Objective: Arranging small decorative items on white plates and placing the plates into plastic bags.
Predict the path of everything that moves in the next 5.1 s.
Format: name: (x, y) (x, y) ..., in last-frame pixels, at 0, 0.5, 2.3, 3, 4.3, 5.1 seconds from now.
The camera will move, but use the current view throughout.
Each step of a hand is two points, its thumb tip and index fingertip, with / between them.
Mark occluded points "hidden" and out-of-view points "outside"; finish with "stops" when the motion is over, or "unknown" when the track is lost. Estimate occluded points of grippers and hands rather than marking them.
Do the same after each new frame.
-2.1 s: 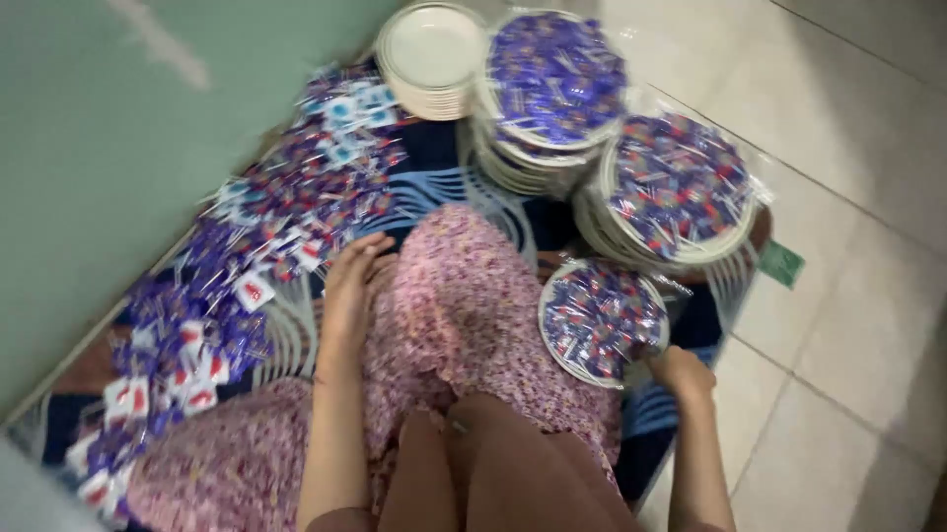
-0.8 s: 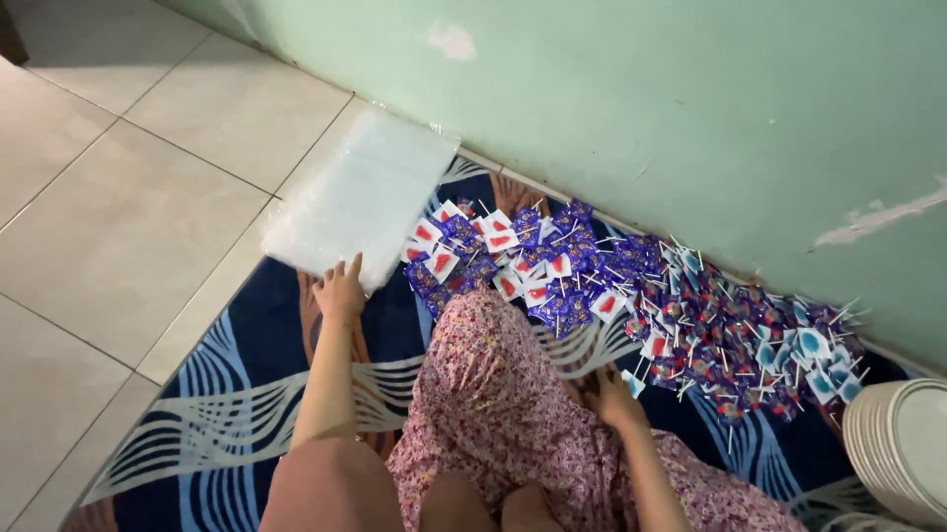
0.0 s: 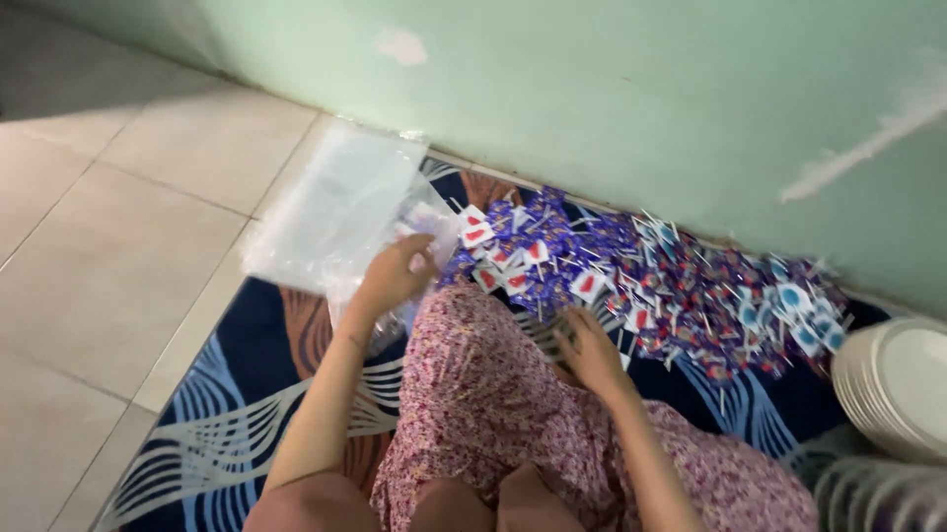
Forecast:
clear plastic bag: (392, 266) (547, 331) (609, 343) (606, 352) (619, 356) (615, 370)
left hand: (433, 266)/(434, 239) (563, 400)/(559, 388) (535, 344)/(546, 348) (554, 406)/(554, 355) (537, 384)/(542, 399) (544, 386)/(543, 380)
right hand: (552, 334)/(561, 313) (616, 397)/(611, 388) (670, 407)/(666, 422) (648, 414)/(664, 403) (674, 438)/(667, 434) (670, 435)/(678, 431)

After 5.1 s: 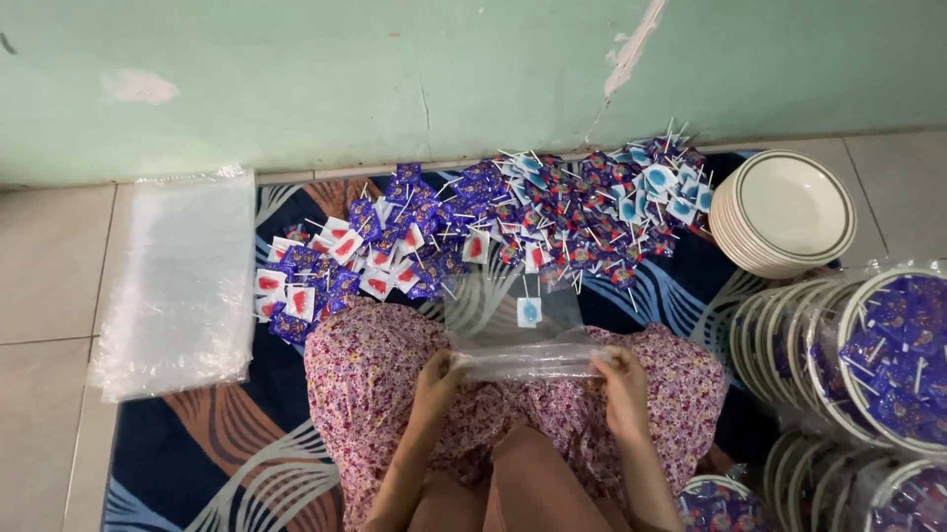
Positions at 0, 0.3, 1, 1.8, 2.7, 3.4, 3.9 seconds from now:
clear plastic bag: (521, 325) (521, 318) (520, 314) (530, 358) (525, 330) (514, 316) (458, 218)
left hand: (467, 368)/(466, 360) (449, 352)/(442, 341) (465, 367)/(458, 347) (458, 365)/(473, 375) (442, 359)/(454, 349) (444, 337)/(452, 301) (413, 279)/(412, 260)
right hand: (594, 357)/(600, 350) (599, 363)/(603, 346) (595, 366)/(582, 356) (607, 350)/(592, 346) (608, 348)/(608, 345) (582, 337)/(563, 307) (751, 248)/(754, 249)

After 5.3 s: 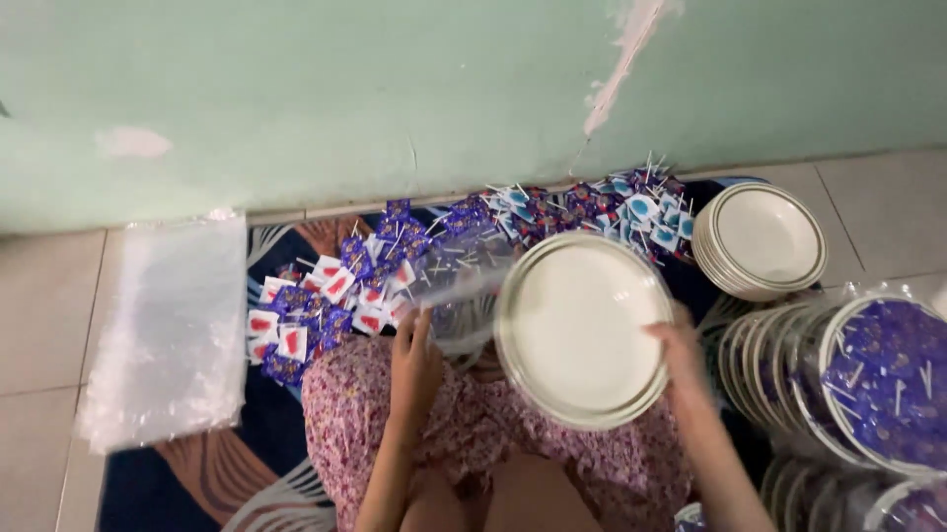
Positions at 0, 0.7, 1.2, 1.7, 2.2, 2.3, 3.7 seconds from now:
clear plastic bag: (462, 288) (501, 334) (504, 337) (492, 347) (504, 361) (501, 365) (476, 412)
white plate with striped rim: (584, 330) (513, 433) (515, 418) (496, 424) (500, 403) (500, 401) (477, 401)
left hand: (430, 345)/(426, 306) (448, 395)/(435, 380) (431, 391)/(442, 355) (409, 384)/(415, 389) (421, 385)/(424, 383) (423, 380)/(425, 384) (416, 403)/(399, 414)
right hand: (647, 330)/(658, 298) (558, 401)/(569, 373) (558, 393)/(559, 384) (558, 393)/(547, 380) (576, 395)/(574, 399) (571, 393)/(571, 390) (520, 360)/(510, 344)

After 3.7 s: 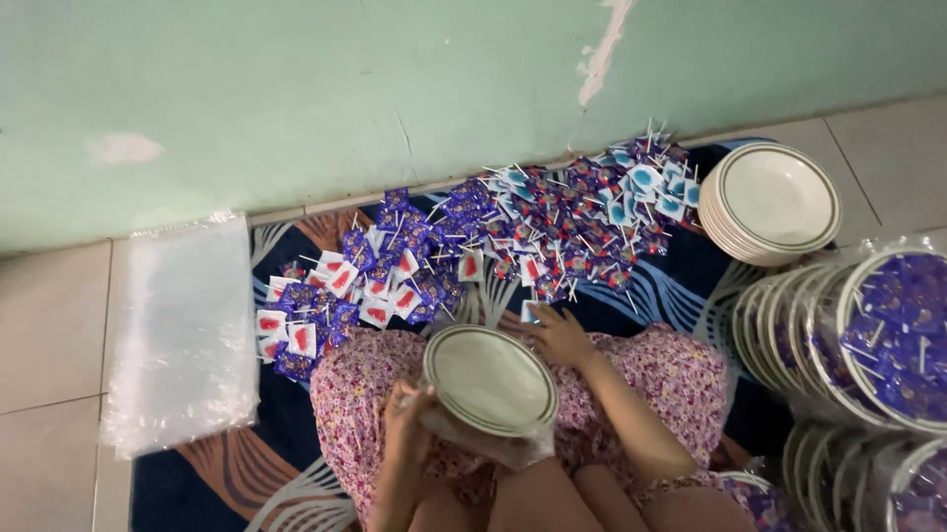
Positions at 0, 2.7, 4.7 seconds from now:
clear plastic bag: (490, 393) hidden (486, 348)
white plate with striped rim: (490, 381) hidden (489, 332)
pile of red, purple and blue lollipops: (599, 219) (605, 212) (595, 260)
right hand: (531, 340)/(521, 324) (617, 175)/(627, 169) (629, 209)/(650, 189)

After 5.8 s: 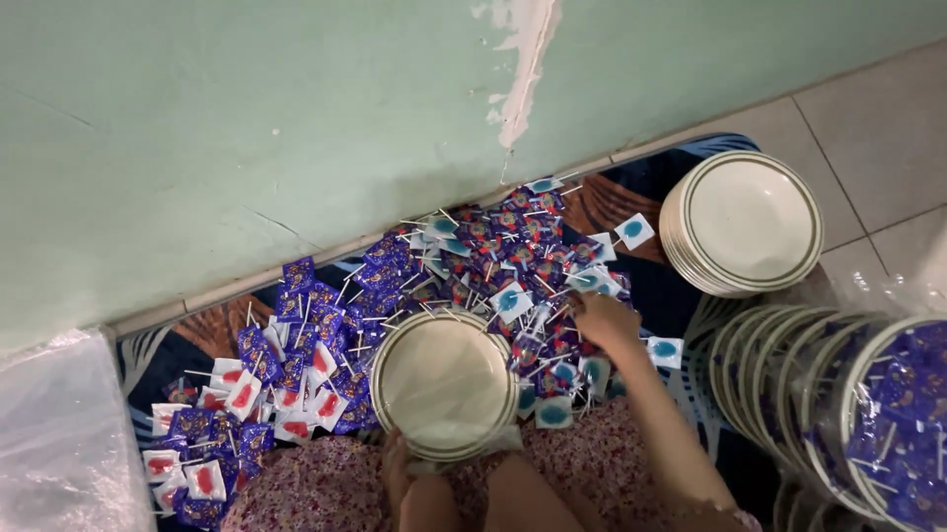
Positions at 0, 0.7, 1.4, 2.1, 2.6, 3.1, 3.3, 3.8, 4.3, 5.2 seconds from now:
clear plastic bag: (445, 392) (454, 392) (447, 376) (448, 389) (443, 403) (446, 397) (450, 388) (448, 378) (442, 359) (445, 383)
white plate with striped rim: (444, 384) (453, 385) (445, 371) stops
small bunch of wrapped lollipops: hidden hidden hidden (581, 386) (499, 459) (477, 439) (465, 424) (435, 392) (435, 346) (425, 347)
left hand: (405, 441)/(401, 427) (404, 441)/(402, 430) (418, 420)/(401, 406) (420, 444)/(410, 430) (464, 477)/(466, 471) (449, 448)/(447, 444) (446, 442)/(447, 444) (450, 438)/(439, 417) (446, 408)/(437, 379) (442, 437)/(447, 427)
right hand: (575, 308)/(580, 307) (490, 234)/(501, 214) (535, 338)/(537, 312) (583, 398)/(591, 369) (499, 470)/(502, 450) (511, 457)/(508, 435) (488, 455)/(482, 444) (461, 433)/(459, 408) (450, 392)/(456, 379) (541, 354)/(527, 346)

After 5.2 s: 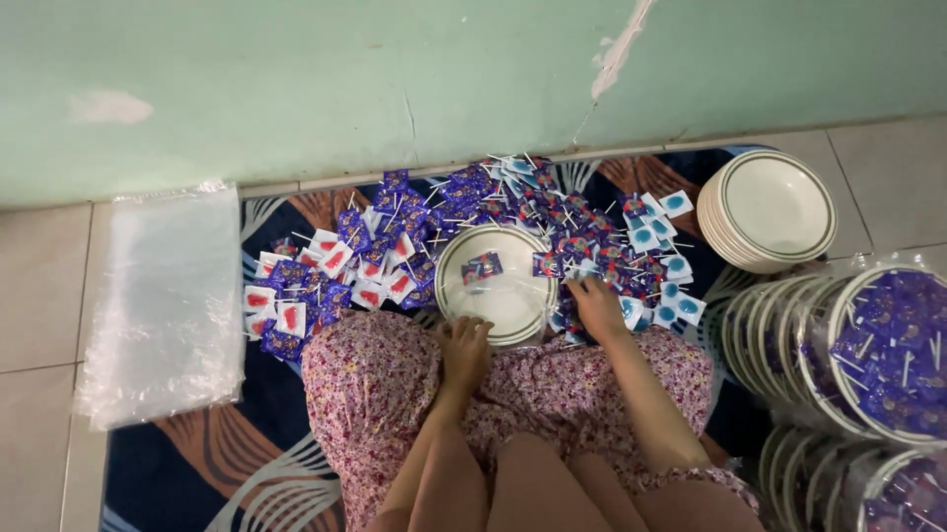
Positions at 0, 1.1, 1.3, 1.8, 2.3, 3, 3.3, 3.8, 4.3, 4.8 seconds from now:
small bunch of purple wrapped lollipops: (582, 284) (538, 336) (528, 330) (509, 329) (501, 309) (497, 288) (495, 275) stops
small bunch of red and purple lollipops: hidden hidden hidden hidden hidden hidden hidden (575, 282) (589, 294) (587, 300)
left hand: (483, 338)/(491, 327) (516, 362)/(511, 342) (507, 355)/(508, 351) (480, 329)/(478, 325) (493, 335)/(489, 325) (497, 314)/(489, 288) (489, 319)/(491, 299) (493, 347)/(501, 339) stops
right hand: (578, 291)/(568, 283) (552, 333)/(541, 325) (538, 328)/(532, 315) (546, 343)/(538, 337) (511, 340)/(511, 320) (506, 312)/(504, 305) (519, 293)/(508, 282) (569, 312)/(556, 277) (584, 302)/(590, 282) (580, 294)/(588, 294)

